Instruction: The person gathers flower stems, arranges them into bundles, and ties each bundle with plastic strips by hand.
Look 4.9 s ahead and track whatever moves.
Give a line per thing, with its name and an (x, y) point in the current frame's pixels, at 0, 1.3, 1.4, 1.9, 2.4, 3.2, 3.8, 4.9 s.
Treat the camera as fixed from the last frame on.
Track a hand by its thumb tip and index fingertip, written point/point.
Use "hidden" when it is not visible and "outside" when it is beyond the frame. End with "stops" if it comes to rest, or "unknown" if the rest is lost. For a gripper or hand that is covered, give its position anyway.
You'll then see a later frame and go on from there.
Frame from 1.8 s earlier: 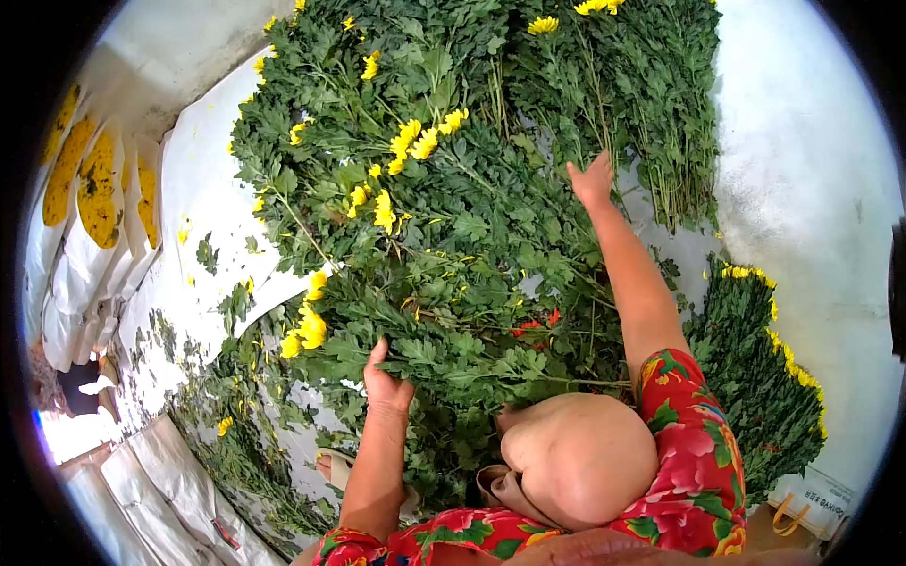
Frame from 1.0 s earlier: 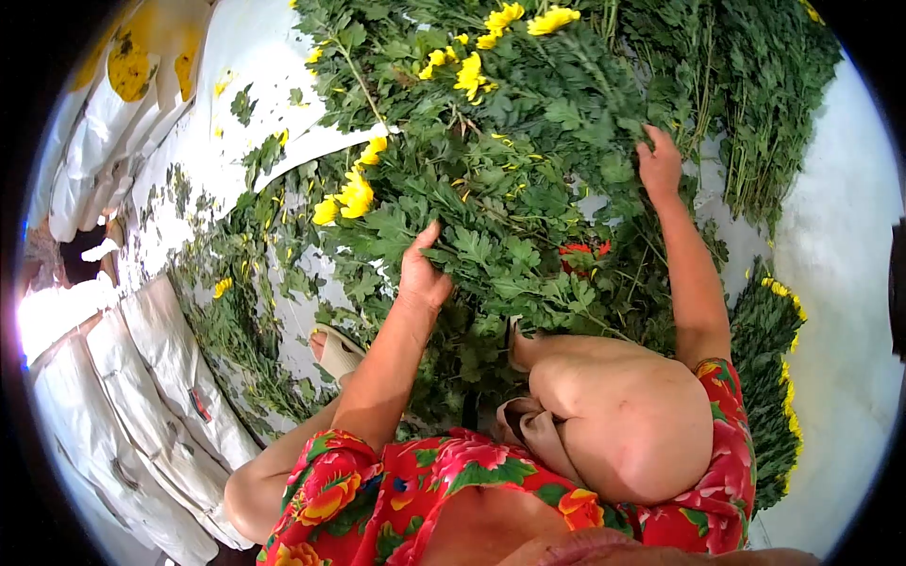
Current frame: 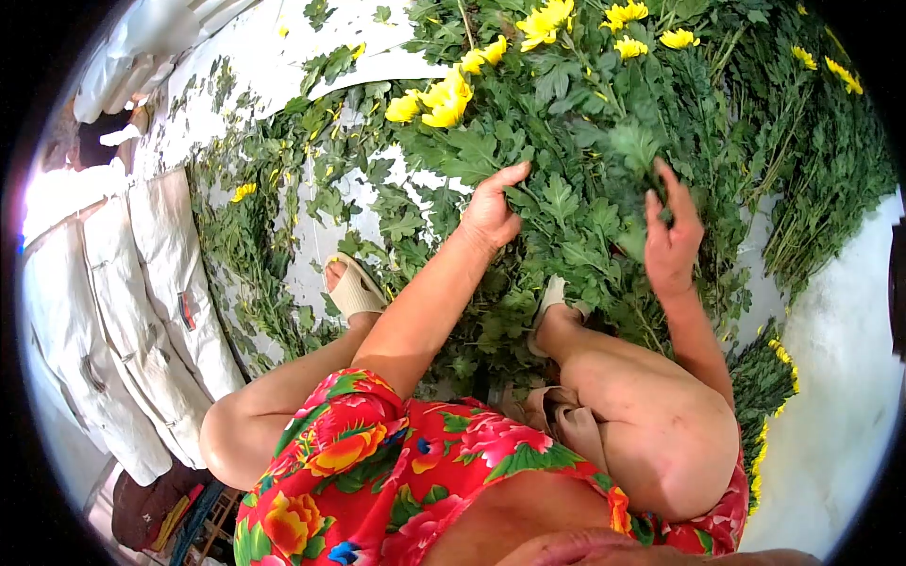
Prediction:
bunch of yellow chrysanthemums: (531, 177) (525, 201) (528, 199) (532, 199) (529, 177) (532, 171) (545, 167) (540, 189)
left hand: (525, 164)/(541, 152) (516, 168)/(528, 170) (521, 168)/(532, 171) (522, 170)/(533, 171) (532, 159)/(543, 159) (540, 180)/(556, 177) (539, 175)/(555, 169) (525, 164)/(534, 162)
right hand: (653, 193)/(658, 161) (718, 152)/(733, 140) (691, 145)/(701, 129) (669, 153)/(673, 134) (637, 205)/(637, 171) (584, 251)/(582, 201) (611, 231)/(630, 189) (727, 153)/(745, 139)

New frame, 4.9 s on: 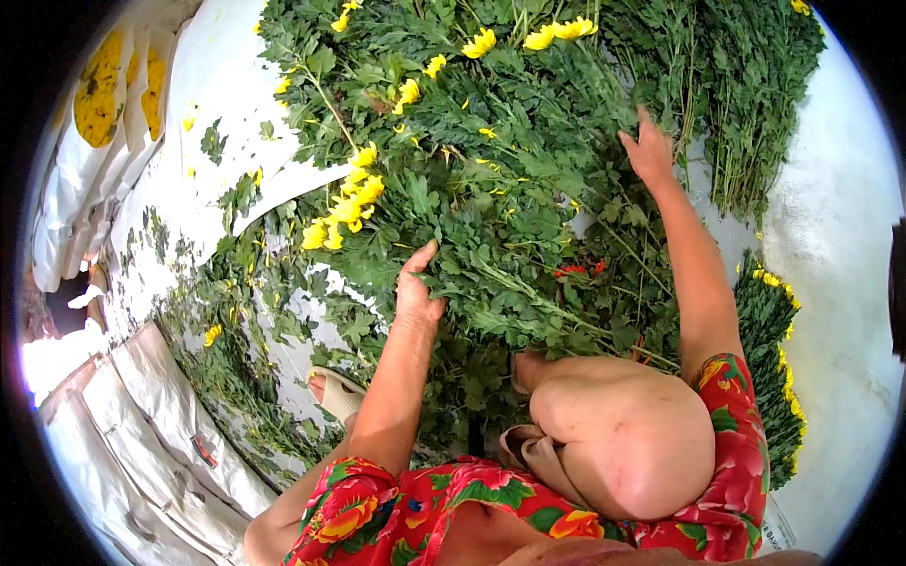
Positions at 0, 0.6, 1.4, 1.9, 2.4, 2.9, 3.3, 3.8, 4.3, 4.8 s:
bunch of yellow chrysanthemums: (456, 258) (459, 258) (460, 249) (434, 286) (436, 286) (436, 283) (430, 274) (421, 252) (391, 258) hidden
leafy yellow chrysanthemum stems: (612, 99) (606, 88) (560, 81) (527, 201) (526, 216) (520, 215) (513, 204) hidden hidden hidden
left hand: (431, 241)/(443, 232) (433, 240)/(444, 232) (437, 236)/(448, 231) (407, 274)/(417, 264) (409, 270)/(420, 259) (413, 270)/(424, 261) (418, 269)/(432, 256) (437, 277)/(451, 262) (440, 284)/(453, 241) unknown
right hand: (630, 128)/(644, 105) (619, 142)/(631, 113) (582, 129)/(608, 78) (537, 240)/(561, 196) (552, 232)/(547, 198) (527, 233)/(513, 199) (556, 241)/(539, 198) (490, 292)/(457, 240) (470, 324)/(430, 265) unknown

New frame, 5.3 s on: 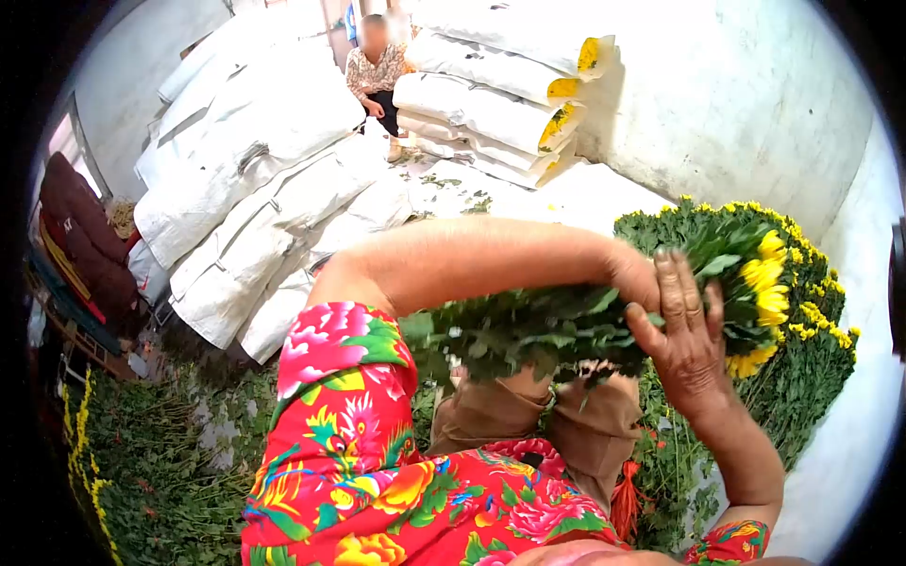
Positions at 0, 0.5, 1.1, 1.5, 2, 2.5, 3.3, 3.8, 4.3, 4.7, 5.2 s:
bunch of yellow chrysanthemums: (595, 323) (573, 361) (587, 360) (577, 358) (582, 366) (622, 371) (620, 377) (625, 376) (673, 390) (618, 359) (618, 352)
red plastic strip: hidden hidden hidden hidden hidden hidden (640, 500) (652, 527) (628, 481) (591, 416) (585, 385)
left hand: (671, 330)/(672, 332) (622, 330)/(630, 280) (582, 366)/(604, 331) (582, 377)/(602, 345) (582, 367)/(600, 336) (578, 368)/(598, 341) (574, 375)/(594, 350) (586, 375)/(603, 351) (597, 402)/(616, 370) (565, 380)/(559, 357) (573, 369)/(581, 334)
right hand: (656, 321)/(634, 297) (658, 378)/(644, 336) (653, 390)/(645, 355) (657, 384)/(649, 354) (656, 384)/(648, 348) (703, 445)/(709, 441) (651, 503)/(656, 494) (661, 541)/(666, 542) (683, 435)/(680, 427) (600, 425)/(601, 418) (583, 403)/(584, 409)

